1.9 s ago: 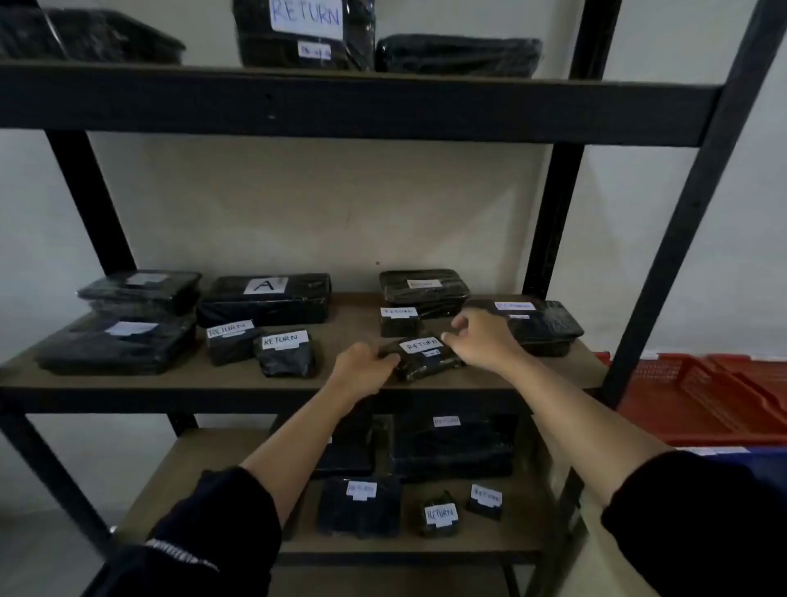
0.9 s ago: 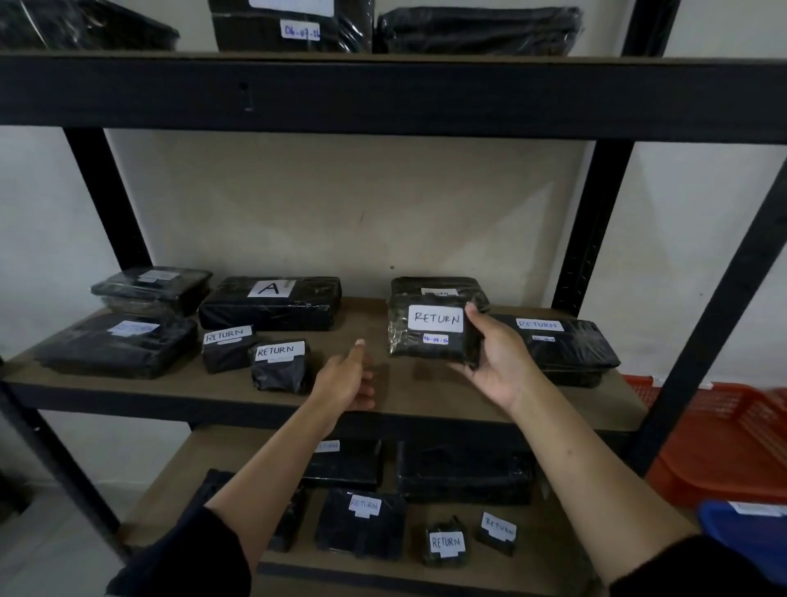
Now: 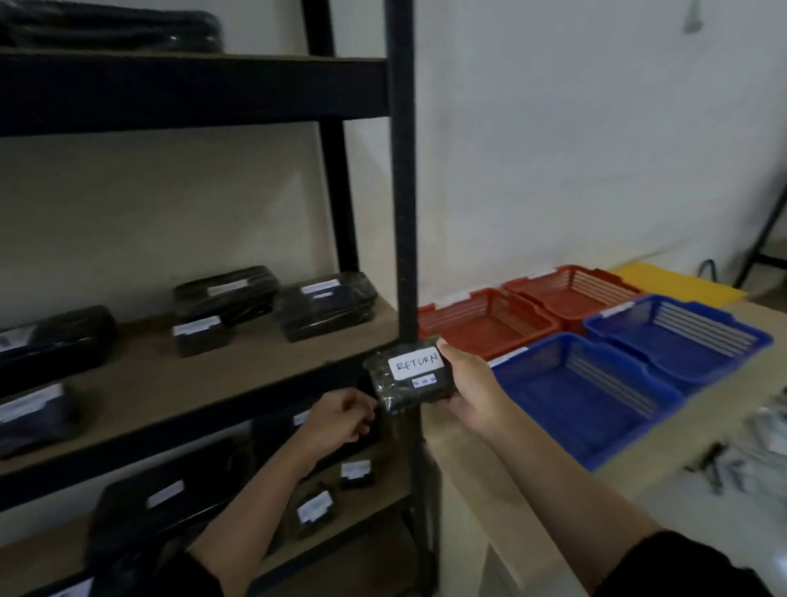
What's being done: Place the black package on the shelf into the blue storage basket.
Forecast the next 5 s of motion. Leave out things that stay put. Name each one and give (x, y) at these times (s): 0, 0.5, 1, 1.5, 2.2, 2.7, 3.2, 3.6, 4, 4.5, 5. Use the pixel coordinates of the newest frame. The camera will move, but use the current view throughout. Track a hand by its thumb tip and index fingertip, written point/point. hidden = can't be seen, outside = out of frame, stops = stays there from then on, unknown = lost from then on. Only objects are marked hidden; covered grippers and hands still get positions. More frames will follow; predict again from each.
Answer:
medium black RETURN package: (411, 375) (545, 371) (507, 403) (498, 411) (510, 397) stops
large black RETURN box: (325, 303) (325, 303) (325, 303) (325, 303) (325, 303) (317, 304) (296, 316) (283, 309) (277, 318) (382, 360) (545, 346)
left hand: (366, 404)/(377, 408) (492, 382)/(494, 382) (487, 390)/(476, 388) (490, 386)/(480, 379) (367, 351)/(378, 349) (229, 334)/(237, 334) (229, 335)/(243, 336) (226, 342)/(233, 341) (203, 333)/(224, 342) (295, 340)/(321, 369) (482, 358)/(494, 376)
right hand: (433, 343)/(423, 353) (559, 348)/(553, 359) (514, 378)/(517, 390) (519, 392)/(513, 391) (413, 339)/(413, 338) (334, 277)/(352, 268) (323, 321)/(339, 287) (317, 306)/(326, 276) (315, 293)/(315, 287) (421, 323)/(412, 314) (573, 326)/(565, 328)

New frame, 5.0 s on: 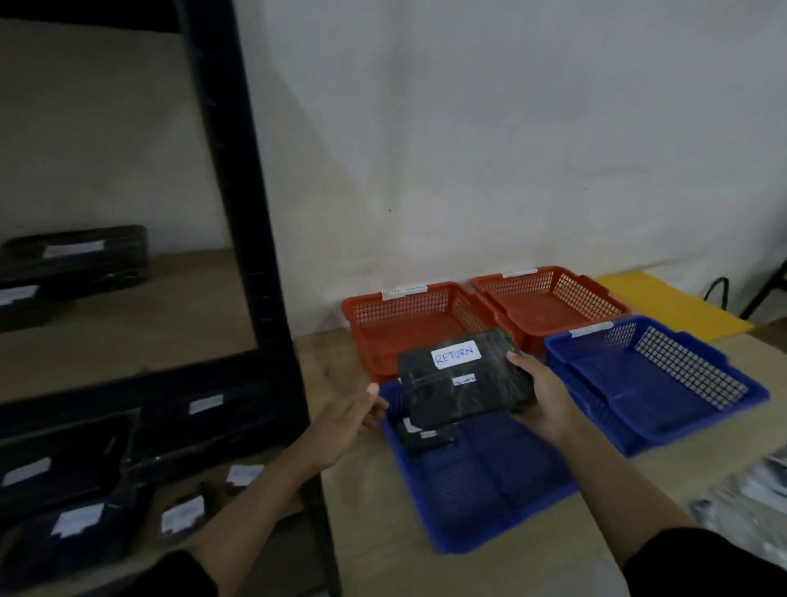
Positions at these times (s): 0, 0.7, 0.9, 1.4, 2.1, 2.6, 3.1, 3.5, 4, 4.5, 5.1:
large black RETURN box: (462, 377) (486, 395) (487, 396) (487, 403) (484, 395) stops
tiny black RETURN package: (21, 306) (21, 306) (21, 306) (21, 306) (21, 306) (21, 306) (10, 314) outside outside (245, 425) (452, 443)
left hand: (371, 385)/(387, 408) (457, 401)/(461, 430) (463, 404)/(467, 417) (437, 392)/(440, 414) outside/(14, 424) outside outside outside outside (173, 483)/(180, 468) (409, 440)/(406, 427)
right hand: (505, 356)/(496, 356) (518, 373)/(518, 379) (512, 377)/(522, 367) (478, 404)/(494, 367) (68, 392)/(95, 363) outside/(33, 306) (22, 282)/(40, 308) outside outside (254, 397)/(250, 416) (465, 423)/(467, 437)

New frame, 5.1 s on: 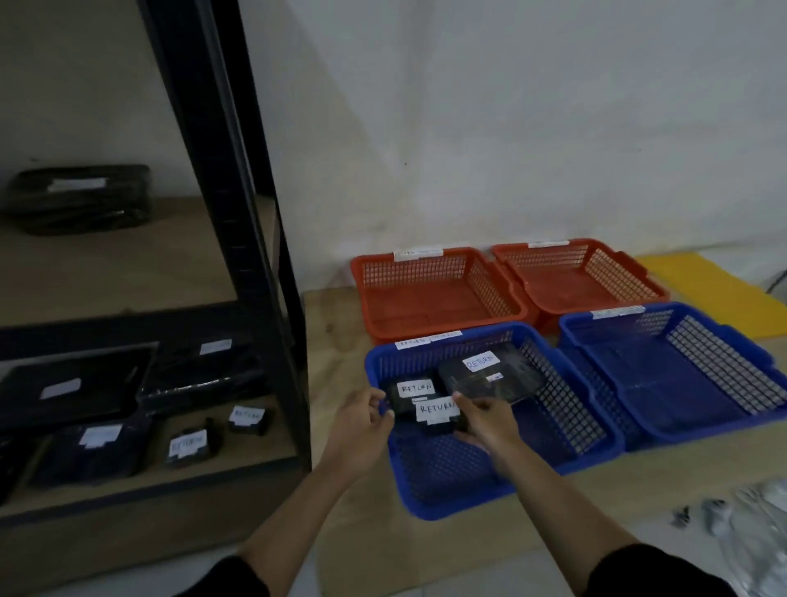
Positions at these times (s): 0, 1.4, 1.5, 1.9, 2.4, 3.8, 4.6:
tiny black RETURN package: (439, 414) hidden hidden hidden hidden hidden (417, 429)
left hand: (389, 406)/(388, 393) (78, 386)/(91, 371) outside outside outside outside (21, 463)/(56, 434)
right hand: (453, 395)/(453, 410) (143, 347)/(171, 352) (16, 354)/(57, 356) outside outside outside (85, 384)/(110, 388)

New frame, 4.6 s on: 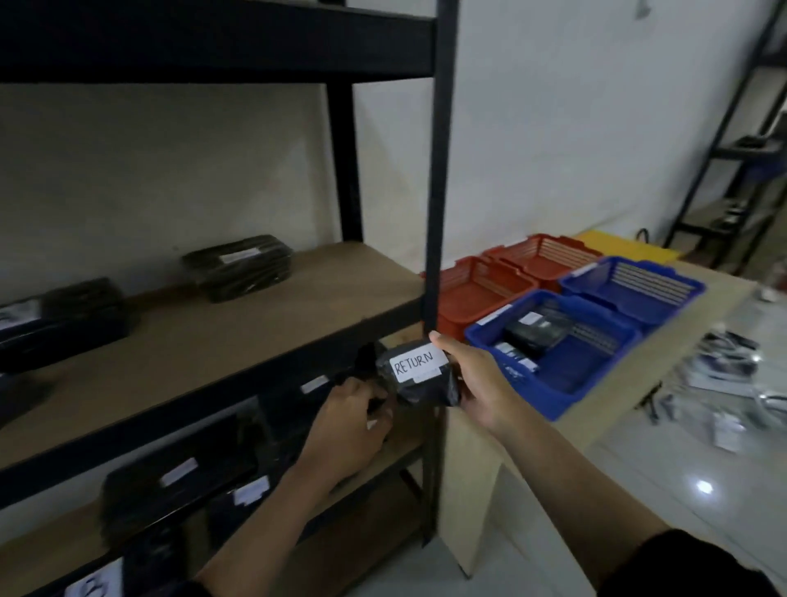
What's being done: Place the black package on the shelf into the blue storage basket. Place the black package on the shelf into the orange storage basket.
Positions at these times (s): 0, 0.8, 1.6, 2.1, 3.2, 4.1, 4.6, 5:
small lumpy black RETURN package: (419, 373) (555, 364) stops
large flat black RETURN package: outside outside outside outside outside outside outside (241, 399)
left hand: (391, 408)/(390, 392) (533, 359)/(509, 342) (470, 327)/(453, 320) (110, 465)/(91, 453) outside outside outside (167, 460)/(193, 460)
right hand: (425, 338)/(419, 348) (552, 340)/(556, 356) (483, 304)/(483, 302) (173, 381)/(184, 380) outside outside outside (296, 363)/(301, 364)

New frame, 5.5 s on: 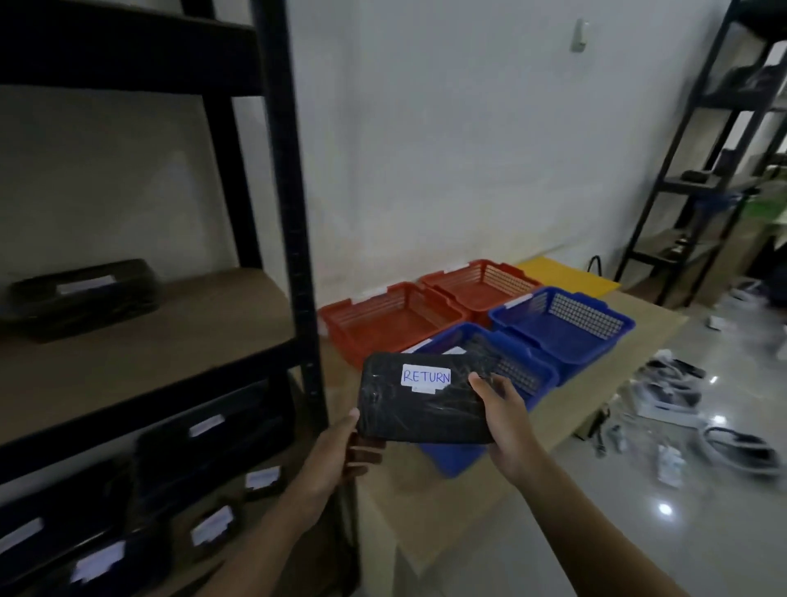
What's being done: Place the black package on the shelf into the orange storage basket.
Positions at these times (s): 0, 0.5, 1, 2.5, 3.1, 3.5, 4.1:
large flat black RETURN package: (427, 398) (481, 343) (412, 319) (370, 324) stops
left hand: (356, 411)/(380, 427) (444, 345)/(457, 355) (388, 300)/(396, 307) (375, 316)/(355, 318) (357, 417)/(332, 414) (73, 586)/(33, 591) outside
right hand: (468, 374)/(470, 374) (513, 321)/(510, 325) (436, 292)/(436, 292) (409, 300)/(409, 302) (380, 365)/(375, 361) (142, 461)/(149, 454) outside

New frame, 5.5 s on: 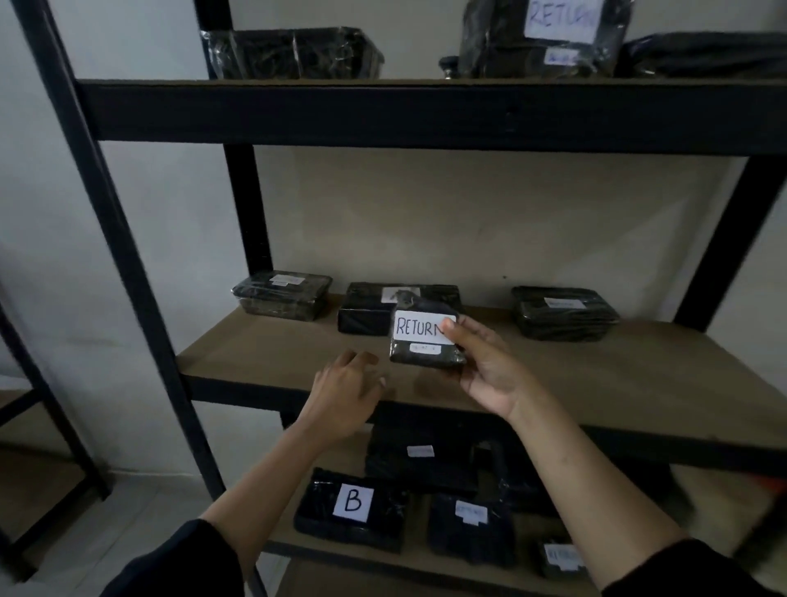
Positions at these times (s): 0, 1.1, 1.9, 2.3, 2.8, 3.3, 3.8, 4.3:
small black RETURN package: (427, 336) outside outside outside outside outside stops
left hand: (382, 375)/(379, 356) outside outside outside/(783, 444) outside outside outside (642, 484)/(613, 463)
right hand: (441, 331)/(431, 325) outside outside outside outside outside outside (710, 444)/(692, 466)

